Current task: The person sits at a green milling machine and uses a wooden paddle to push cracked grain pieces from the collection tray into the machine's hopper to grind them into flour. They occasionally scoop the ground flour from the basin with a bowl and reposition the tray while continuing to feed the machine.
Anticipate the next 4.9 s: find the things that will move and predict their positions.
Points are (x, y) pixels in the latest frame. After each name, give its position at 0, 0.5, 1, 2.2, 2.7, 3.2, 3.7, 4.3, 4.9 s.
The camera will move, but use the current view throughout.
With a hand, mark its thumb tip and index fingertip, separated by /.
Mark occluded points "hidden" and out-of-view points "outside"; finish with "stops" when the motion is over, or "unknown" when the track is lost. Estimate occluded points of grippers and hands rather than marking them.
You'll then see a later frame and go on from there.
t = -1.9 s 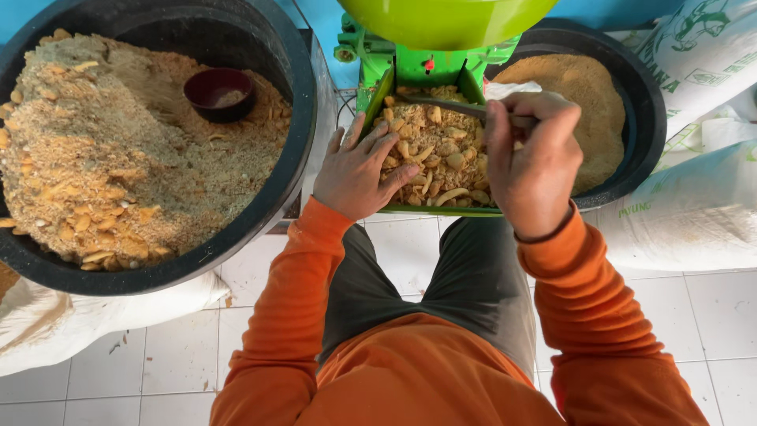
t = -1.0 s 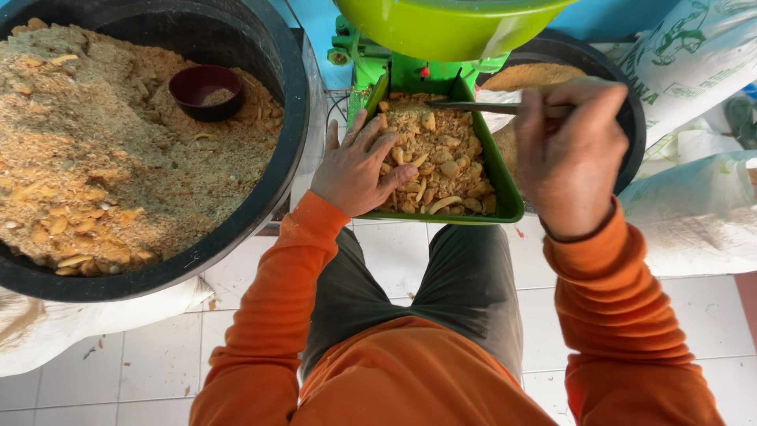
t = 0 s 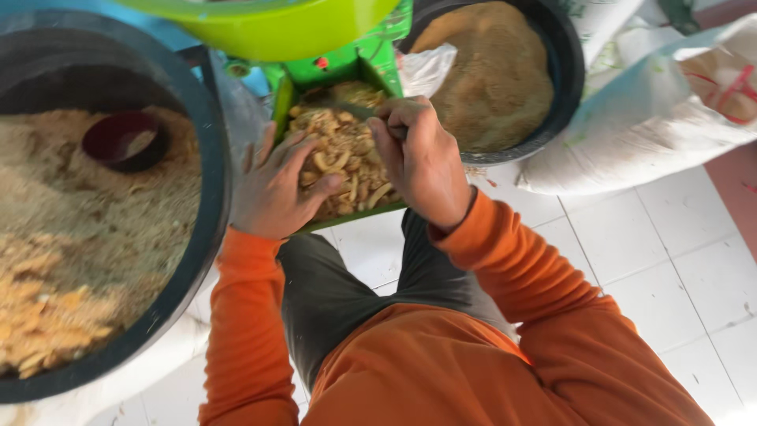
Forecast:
wooden paddle: (358, 112) (402, 85) (386, 110) (376, 114) (350, 118) (322, 130) (337, 140) (339, 129) (369, 120)
left hand: (338, 180)/(312, 140) (330, 119)/(333, 101) (326, 170)/(331, 141) (323, 175)/(304, 149) (327, 172)/(308, 142) (333, 173)/(314, 146) (332, 171)/(313, 144) (330, 170)/(312, 145) (331, 170)/(318, 149)
right hand: (381, 127)/(407, 122) (452, 71)/(487, 72) (410, 113)/(438, 112) (393, 124)/(422, 121) (375, 131)/(400, 131) (345, 134)/(370, 138) (360, 151)/(381, 154) (368, 156)/(384, 155) (401, 122)/(426, 131)

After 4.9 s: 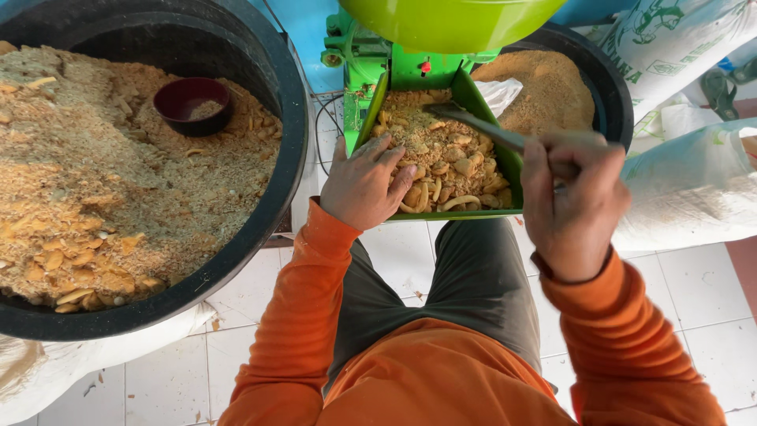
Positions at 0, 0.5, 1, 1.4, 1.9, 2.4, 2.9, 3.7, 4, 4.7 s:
wooden paddle: (488, 129) (474, 131) (443, 128) (457, 137) (477, 141) (473, 140) (526, 117) (482, 136) (481, 134) (472, 134)
left hand: (410, 171)/(398, 150) (409, 170)/(398, 150) (408, 171)/(399, 156) (409, 171)/(399, 151) (407, 138)/(395, 144) (384, 148)/(381, 138) (388, 115)/(384, 111) (385, 118)/(384, 112) (379, 115)/(388, 94) (380, 116)/(387, 100)
right hand: (519, 138)/(547, 150) (499, 151)/(522, 157) (469, 162)/(489, 160) (481, 172)/(501, 176) (504, 184)/(524, 186) (496, 168)/(518, 167) (549, 115)/(584, 111) (501, 159)/(527, 156) (501, 162)/(526, 158) (491, 171)/(513, 168)

